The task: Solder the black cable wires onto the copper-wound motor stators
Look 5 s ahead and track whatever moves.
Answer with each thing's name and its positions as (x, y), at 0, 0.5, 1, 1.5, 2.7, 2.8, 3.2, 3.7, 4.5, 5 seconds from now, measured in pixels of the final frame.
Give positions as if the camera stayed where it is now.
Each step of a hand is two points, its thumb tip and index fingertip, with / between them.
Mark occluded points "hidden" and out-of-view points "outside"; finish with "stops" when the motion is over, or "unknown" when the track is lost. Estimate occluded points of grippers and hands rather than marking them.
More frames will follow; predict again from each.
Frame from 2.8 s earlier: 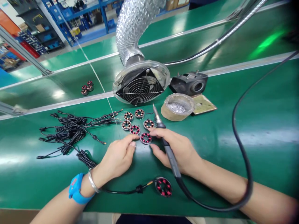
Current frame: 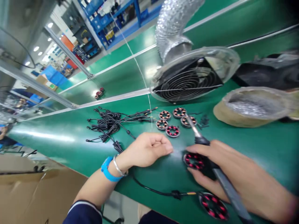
soldering iron: (220, 174) (217, 172) (242, 172) (252, 179) (243, 176) (241, 178) (267, 179) outside outside (256, 181)
red-wound motor stator: (194, 161) (193, 160) (203, 161) (207, 161) (202, 158) (202, 158) (207, 158) stops
bundled black cable: hidden (97, 115) (122, 144) (128, 135) (131, 135) (130, 136) (132, 135) stops
left hand: (173, 148)/(168, 155) (96, 103)/(99, 106) (159, 149)/(155, 144) (185, 156)/(186, 158) (186, 158)/(180, 164) (186, 157)/(180, 162) (184, 150)/(178, 156) (181, 149)/(178, 156) (185, 149)/(179, 157) (188, 151)/(180, 159)
right hand: (193, 165)/(186, 153) (193, 164)/(186, 150) (206, 164)/(203, 147) (206, 163)/(210, 156) (204, 157)/(200, 154) (203, 159)/(198, 155) (216, 152)/(204, 141) (252, 167)/(239, 163) (263, 180)/(240, 170) (213, 155)/(199, 149)

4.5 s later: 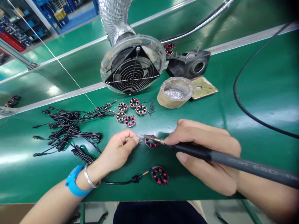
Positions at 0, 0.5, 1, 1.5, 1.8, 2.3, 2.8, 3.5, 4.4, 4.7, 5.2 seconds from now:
soldering iron: (210, 155) (177, 150) (170, 155) (172, 154) (166, 148) (208, 152) (207, 160) (180, 154) (171, 159) (170, 164) (167, 155)
bundled black cable: (91, 136) (91, 137) (91, 136) (92, 142) (92, 142) (93, 142) (93, 141) (92, 142) (91, 143) (93, 145) (93, 145)
right hand: (180, 149)/(167, 147) (155, 138)/(144, 136) (151, 142)/(142, 144) (151, 145)/(144, 142) (149, 138)/(142, 134) (174, 144)/(160, 136) (177, 153)/(166, 151) (158, 138)/(147, 138) (150, 144)/(141, 143) (150, 145)/(140, 144) (148, 146)/(141, 139)

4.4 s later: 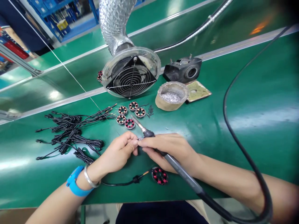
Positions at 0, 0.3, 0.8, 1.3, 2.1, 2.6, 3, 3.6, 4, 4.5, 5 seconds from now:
soldering iron: (169, 158) (168, 162) (165, 154) (165, 143) (165, 144) (209, 142) (206, 145) (205, 148) (215, 148) (197, 135) (164, 144)
red-wound motor stator: hidden hidden (147, 143) (144, 136) (146, 135) (147, 136) (147, 136) (147, 136) (147, 136) (147, 136) (145, 138)
left hand: (139, 139)/(137, 147) (140, 138)/(134, 147) (139, 138)/(133, 148) (138, 137)/(133, 147) (141, 134)/(134, 142) (142, 134)/(134, 142) (142, 134)/(134, 143) (143, 134)/(135, 143) (142, 134)/(134, 142) (140, 134)/(135, 143) (137, 140)/(135, 146)
right hand: (150, 145)/(140, 144) (150, 146)/(139, 144) (147, 147)/(141, 140) (149, 140)/(144, 130) (152, 138)/(142, 130) (180, 142)/(171, 140) (179, 143)/(169, 143) (178, 145)/(168, 146) (183, 142)/(176, 143) (178, 118)/(170, 112) (151, 139)/(145, 138)

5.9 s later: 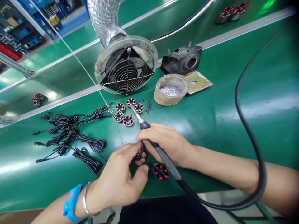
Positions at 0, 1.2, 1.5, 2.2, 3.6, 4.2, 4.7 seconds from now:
soldering iron: (158, 149) (113, 121) (101, 114) hidden (153, 149) (149, 154) (151, 152)
red-wound motor stator: (139, 152) (99, 119) (87, 110) hidden (51, 81) stops
red-wound motor stator: (161, 172) (101, 128) (84, 115) hidden (52, 84) stops
bundled black cable: (87, 161) (94, 182) (2, 140) (31, 90) stops
bundled black cable: (95, 144) (102, 169) (17, 130) (32, 87) stops
red-wound motor stator: (128, 121) (128, 121) (128, 121) hidden (134, 137) (138, 148) (139, 146)
left hand: (141, 163)/(147, 151) (86, 183)/(88, 173) outside unknown

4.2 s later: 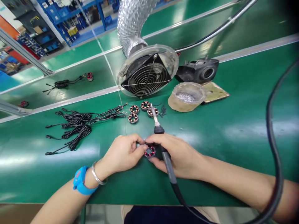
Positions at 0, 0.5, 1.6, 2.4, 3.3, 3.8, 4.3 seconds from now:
soldering iron: (166, 156) (167, 153) (174, 148) (167, 155) (169, 156) (167, 154) (170, 151)
red-wound motor stator: (149, 151) (151, 149) (149, 150) (150, 151) (155, 153) (154, 152) (157, 146)
bundled black cable: hidden hidden hidden hidden hidden (82, 128) (96, 155)
left hand: (145, 146)/(143, 148) (143, 147)/(139, 149) (140, 154)/(149, 154) (147, 148)/(141, 155) (144, 146)/(141, 152) (80, 119)/(81, 120) (99, 158)/(98, 160)
right hand: (156, 154)/(147, 144) (159, 152)/(150, 143) (153, 158)/(156, 136) (158, 153)/(151, 142) (158, 154)/(150, 143) (158, 154)/(149, 142) (160, 150)/(151, 137)

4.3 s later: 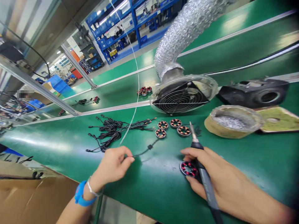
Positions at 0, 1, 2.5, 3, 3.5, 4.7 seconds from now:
soldering iron: (204, 175) hidden (210, 169) (202, 167) (206, 174) (293, 186)
red-wound motor stator: (189, 169) (187, 176) (185, 167) (185, 167) (188, 168) (191, 167)
bundled black cable: (122, 157) (115, 155) (117, 153) (120, 156) stops
bunch of copper-wound stators: (145, 91) (138, 90) (149, 112) stops
left hand: (129, 159)/(128, 161) (144, 92)/(140, 93) (173, 149)/(176, 160) (174, 150)/(170, 156) (177, 154)/(173, 163) (176, 159)/(173, 166)

